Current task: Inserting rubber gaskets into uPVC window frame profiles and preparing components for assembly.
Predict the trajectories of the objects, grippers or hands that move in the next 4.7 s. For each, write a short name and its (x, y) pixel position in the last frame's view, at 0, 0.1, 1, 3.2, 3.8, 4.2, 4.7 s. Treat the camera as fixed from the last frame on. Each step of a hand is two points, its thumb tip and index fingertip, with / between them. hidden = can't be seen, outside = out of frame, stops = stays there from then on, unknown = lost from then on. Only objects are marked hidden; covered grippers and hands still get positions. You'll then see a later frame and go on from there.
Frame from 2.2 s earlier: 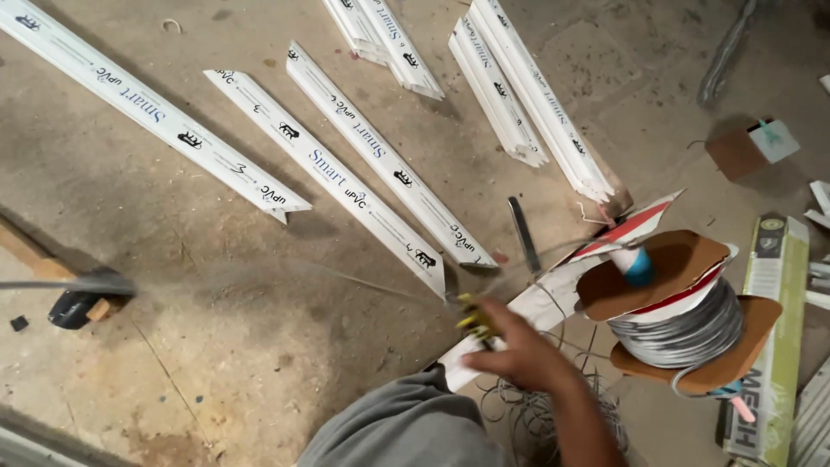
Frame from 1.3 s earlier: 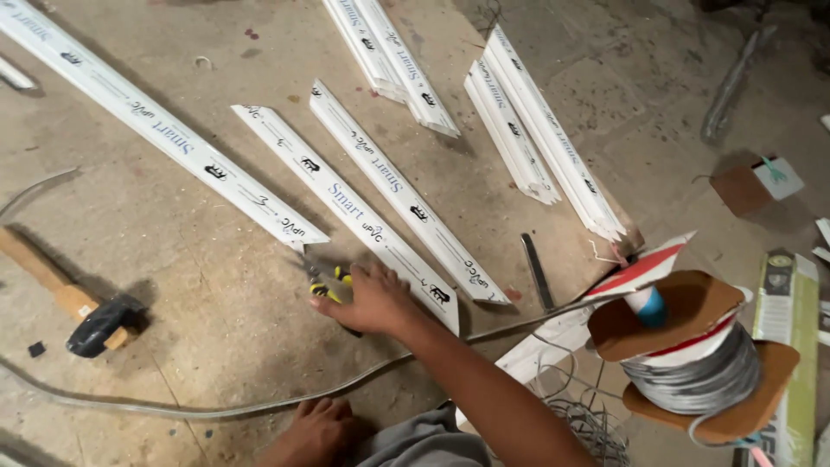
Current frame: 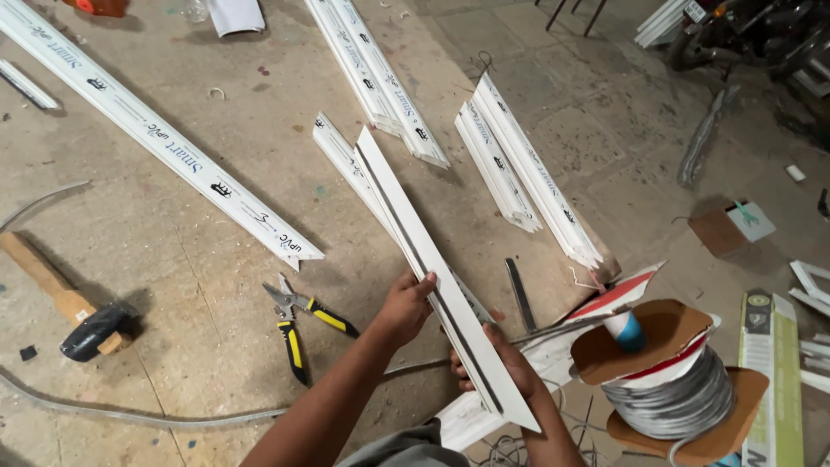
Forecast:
short white uPVC profile: (444, 279) (446, 280) (391, 113) hidden (433, 27) (423, 29) (413, 43)
short white uPVC profile: (348, 162) (348, 162) (348, 162) hidden (429, 30) (420, 31) (409, 50)
left hand: (432, 274)/(440, 270) (434, 273)/(441, 269) (465, 158)/(463, 143) (399, 257)/(370, 239) (380, 243)/(348, 239) (378, 250)/(347, 249) (390, 217)/(357, 212)
right hand: (490, 324)/(449, 335) (491, 324)/(450, 335) (519, 262)/(510, 225) unknown

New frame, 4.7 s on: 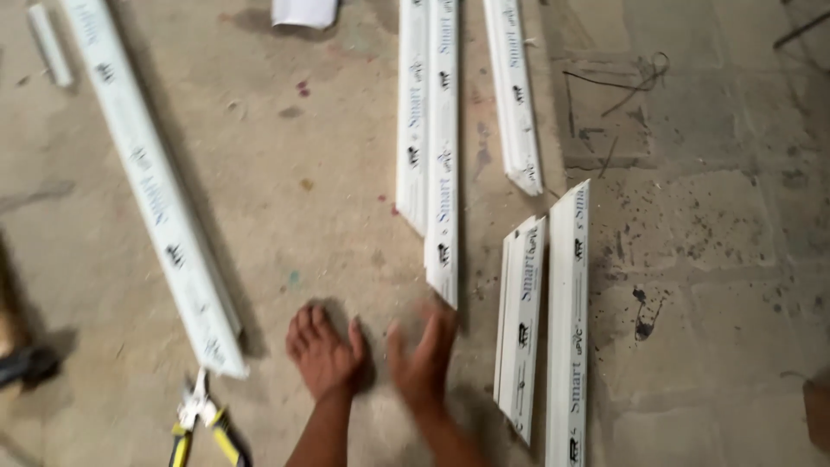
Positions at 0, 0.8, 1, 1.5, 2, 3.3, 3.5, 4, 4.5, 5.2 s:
pair of long white uPVC profiles: (143, 175) (143, 175) (143, 175) (143, 175) (143, 175) (83, 165) (92, 162) (143, 171) (153, 223) (178, 273)
left hand: (356, 323)/(318, 307) outside outside outside outside (177, 368)/(181, 355) (213, 354)/(178, 353) (238, 365)/(194, 332) (272, 414)/(227, 382) outside/(214, 440)
right hand: (399, 327)/(423, 307) outside outside outside outside/(349, 466) outside/(380, 456) (285, 423)/(303, 399) (259, 335)/(288, 325) (297, 384)/(318, 368) (298, 446)/(319, 426)

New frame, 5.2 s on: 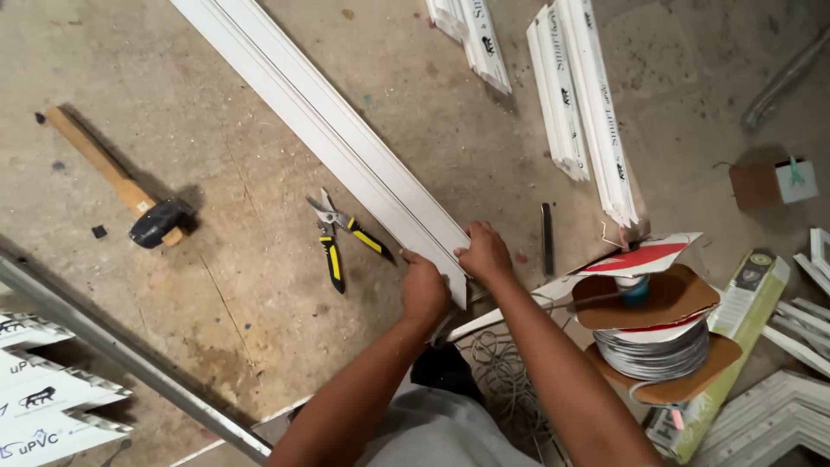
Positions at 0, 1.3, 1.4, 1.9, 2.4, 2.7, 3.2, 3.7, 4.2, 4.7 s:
grey gasket strip: (551, 306) (550, 421) (536, 410) (544, 388) (533, 384) (583, 380) (549, 385) (574, 320) (575, 338) (567, 330)
pair of long white uPVC profiles: (324, 130) (301, 123) stops
left hand: (445, 276)/(395, 251) (557, 400)/(556, 393) (544, 401)/(542, 390) (529, 362)/(527, 353) (538, 371)/(532, 366) (591, 391)/(586, 402) (523, 319)/(513, 307) (511, 291)/(493, 261) (507, 286)/(497, 252) (502, 286)/(498, 254)
right hand: (457, 251)/(469, 235) (561, 453)/(545, 446) (556, 444)/(551, 440) (574, 425)/(571, 415) (573, 422)/(568, 407) (627, 416)/(616, 392) (553, 328)/(548, 325) (516, 292)/(517, 291) (515, 291)/(516, 286) (507, 283)/(508, 279)

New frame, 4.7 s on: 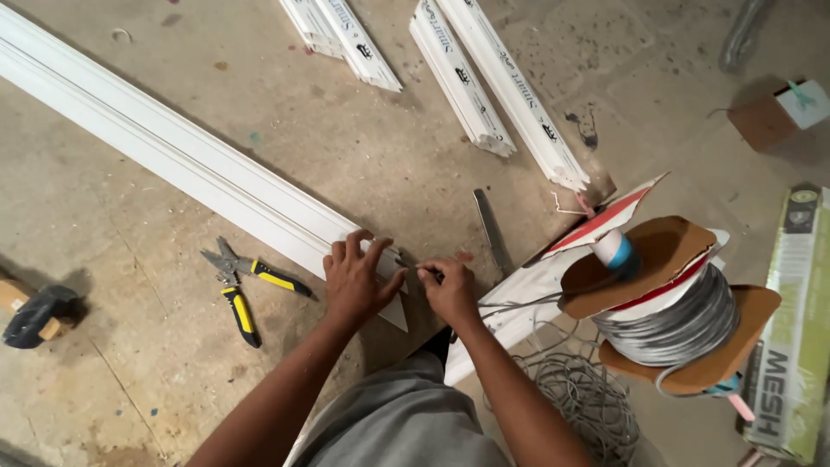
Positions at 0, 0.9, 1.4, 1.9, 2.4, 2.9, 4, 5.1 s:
grey gasket strip: (499, 306) (360, 237) (383, 249) (400, 270) (399, 272) (384, 278) (369, 247) (325, 199)
left hand: (404, 276)/(389, 241) (291, 201)/(277, 202) (344, 251)/(343, 224) (357, 256)/(351, 231) (356, 265)/(348, 232) (357, 268)/(352, 231) (348, 245)/(329, 215) (328, 206)/(295, 174)
right hand: (420, 272)/(421, 267) (385, 309)/(392, 273) (383, 310)/(400, 276) (484, 406)/(503, 417) (510, 341)/(520, 347) outside (381, 326)/(384, 290) (368, 305)/(375, 266)

